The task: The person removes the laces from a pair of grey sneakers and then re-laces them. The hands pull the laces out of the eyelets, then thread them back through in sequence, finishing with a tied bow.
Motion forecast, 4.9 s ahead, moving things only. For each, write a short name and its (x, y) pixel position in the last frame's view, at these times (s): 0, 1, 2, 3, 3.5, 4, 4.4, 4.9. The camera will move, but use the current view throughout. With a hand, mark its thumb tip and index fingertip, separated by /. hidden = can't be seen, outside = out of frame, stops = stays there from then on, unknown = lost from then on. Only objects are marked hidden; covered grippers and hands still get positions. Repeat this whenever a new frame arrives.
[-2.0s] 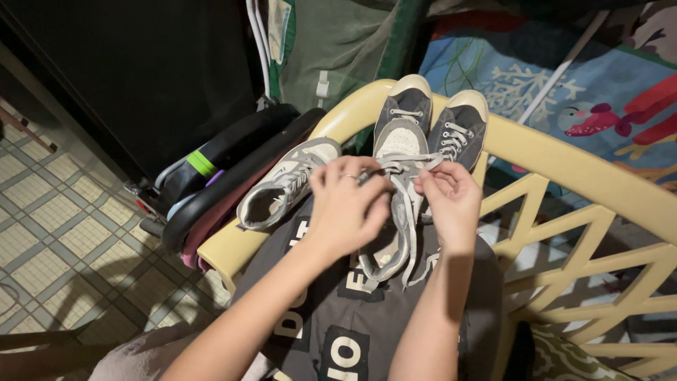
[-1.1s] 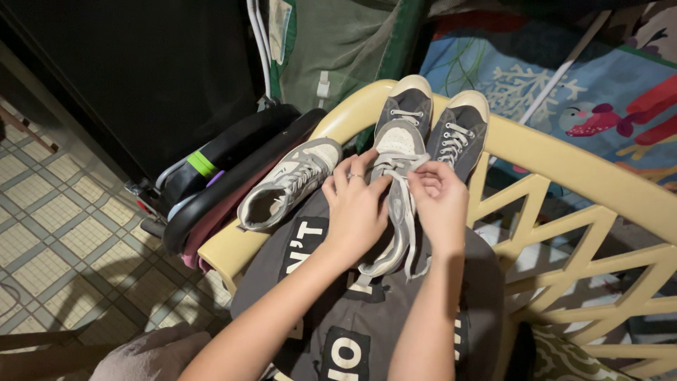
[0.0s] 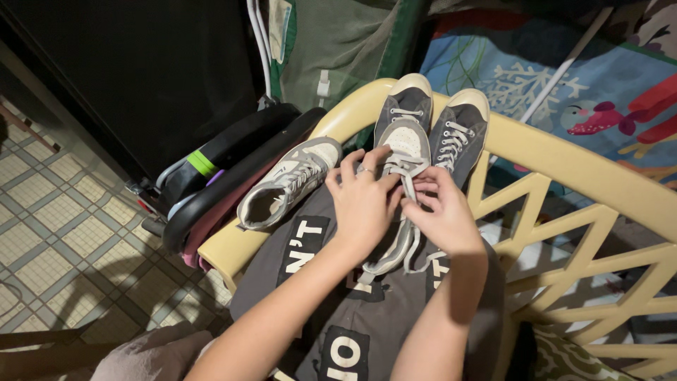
grey and white sneaker: (402, 190) (399, 198) (380, 204) (392, 205) (386, 201) (377, 202) stops
light grey shoelace: (406, 174) (403, 178) (374, 175) (383, 171) (382, 173) (368, 195) (361, 192) (381, 180)
left hand: (398, 193)/(396, 181) (399, 221)/(394, 215) (366, 221)/(366, 235) (395, 204)/(394, 184) (378, 205)/(371, 197) (302, 253)/(300, 249) (262, 250)/(254, 252) (358, 195)/(346, 184)
right hand: (403, 202)/(414, 175) (410, 205)/(416, 174) (397, 200)/(402, 173) (402, 197)/(403, 167) (398, 192)/(405, 175) (394, 191)/(399, 178) (392, 191)/(398, 174) (392, 194)/(402, 169)

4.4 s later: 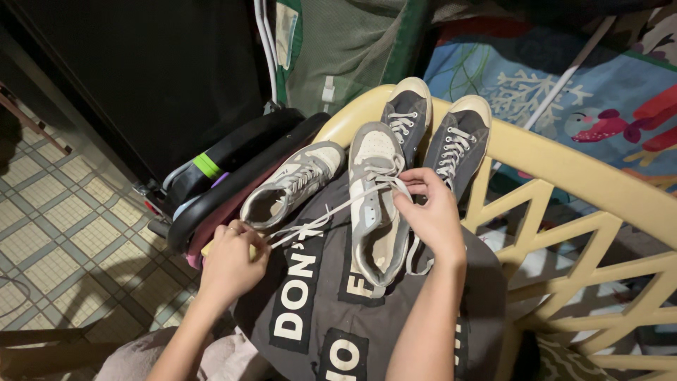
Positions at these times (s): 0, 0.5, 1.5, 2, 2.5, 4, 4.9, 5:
light grey shoelace: (365, 194) (385, 181) (375, 192) (388, 181) (392, 182) (395, 180) (390, 186) (391, 186)
left hand: (267, 249)/(259, 250) (362, 195)/(350, 184) (301, 228)/(299, 226) (364, 198)/(352, 192) (363, 207)/(370, 194) (378, 188)/(374, 182) (355, 184)/(355, 198) (340, 186)/(339, 204)
right hand: (395, 193)/(402, 176) (396, 195)/(406, 172) (402, 195)/(404, 185) (406, 181)/(406, 187) (417, 177)/(415, 186) (405, 184)/(405, 185) (442, 181)/(430, 186) (458, 181)/(447, 184)

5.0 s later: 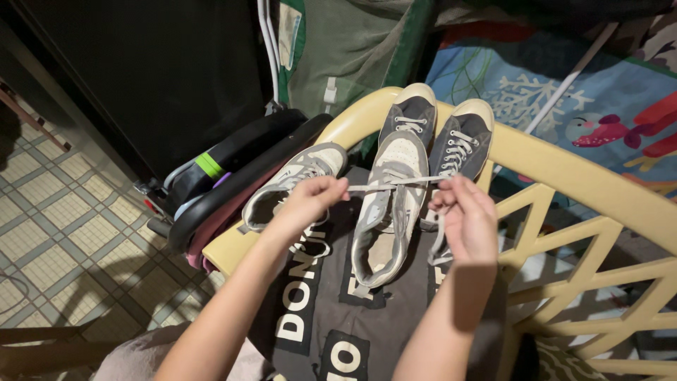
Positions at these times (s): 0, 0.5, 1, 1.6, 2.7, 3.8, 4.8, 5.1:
light grey shoelace: (394, 184) (398, 184) (404, 183) (397, 171) (398, 178) (401, 179) (392, 182) (384, 180)
left hand: (343, 184)/(342, 201) (319, 178)/(316, 173) (379, 184)/(389, 174) (339, 171)/(349, 176) (391, 209)/(392, 195) (391, 206)/(393, 196) (353, 194)/(359, 201) (317, 176)/(325, 182)
right hand: (461, 180)/(450, 183) (499, 185)/(482, 183) (450, 199)/(436, 209) (537, 190)/(541, 168) (406, 191)/(412, 186) (393, 206)/(406, 192) (400, 208)/(409, 189) (401, 209)/(411, 192)

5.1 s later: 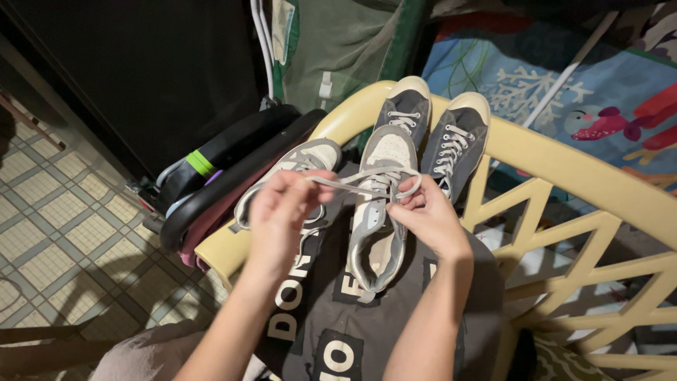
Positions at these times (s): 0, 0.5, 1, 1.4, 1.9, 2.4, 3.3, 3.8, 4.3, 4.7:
light grey shoelace: (372, 182) (364, 184) (385, 179) (380, 182) (360, 194) (348, 193) (382, 189) (375, 198) (367, 198) (354, 188)
left hand: (302, 180)/(310, 185) (264, 166)/(263, 162) (386, 202)/(387, 185) (363, 203)/(354, 200) (275, 196)/(267, 197) (200, 191)/(194, 195) (374, 194)/(366, 189) (362, 204)/(355, 203) (346, 186)/(339, 198) (288, 169)/(292, 187)
right hand: (391, 211)/(401, 193) (389, 209)/(400, 191) (395, 210)/(406, 194) (395, 207)/(404, 195) (395, 205)/(401, 192) (396, 206)/(400, 192) (383, 211)/(393, 187) (383, 215)/(384, 182) (386, 207)/(387, 200) (391, 216)/(391, 202)

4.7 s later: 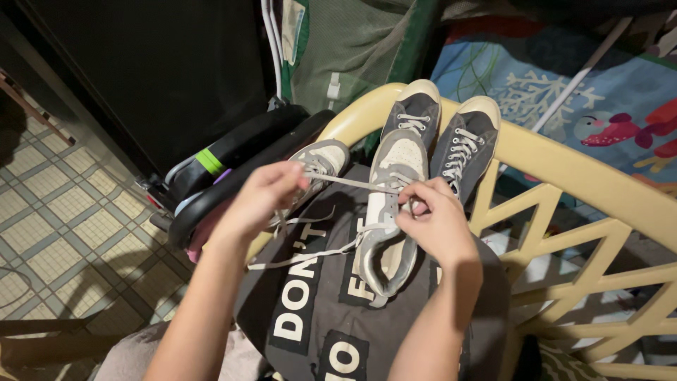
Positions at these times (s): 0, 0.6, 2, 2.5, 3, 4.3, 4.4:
light grey shoelace: (365, 187) (342, 191) (348, 185) (369, 174) (383, 182) (392, 183) (392, 184)
left hand: (299, 167)/(303, 186) (147, 183)/(159, 196) (134, 201)/(133, 187) (260, 189)/(254, 170) (374, 190)/(369, 177) (389, 189)/(385, 175) (390, 191)/(388, 178)

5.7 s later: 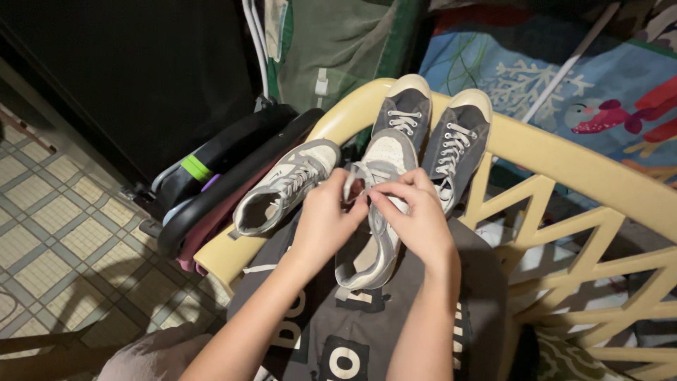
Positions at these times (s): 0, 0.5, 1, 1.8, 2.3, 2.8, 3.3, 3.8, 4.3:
light grey shoelace: (365, 178) (367, 180) (367, 184) (375, 185) (384, 194) (370, 186) (394, 191) (372, 189) (374, 186)
left hand: (363, 198)/(349, 188) (359, 191)/(353, 179) (357, 194)/(352, 180) (357, 195)/(350, 180) (355, 196)/(348, 177) (358, 197)/(349, 176) (353, 198)/(342, 175) stops
right hand: (375, 200)/(377, 187) (376, 206)/(383, 195) (374, 207)/(391, 198) (400, 195)/(399, 194) (445, 181)/(454, 171) (374, 201)/(379, 194) (492, 184)/(486, 182) (385, 200)/(392, 187) (392, 191)/(397, 188)

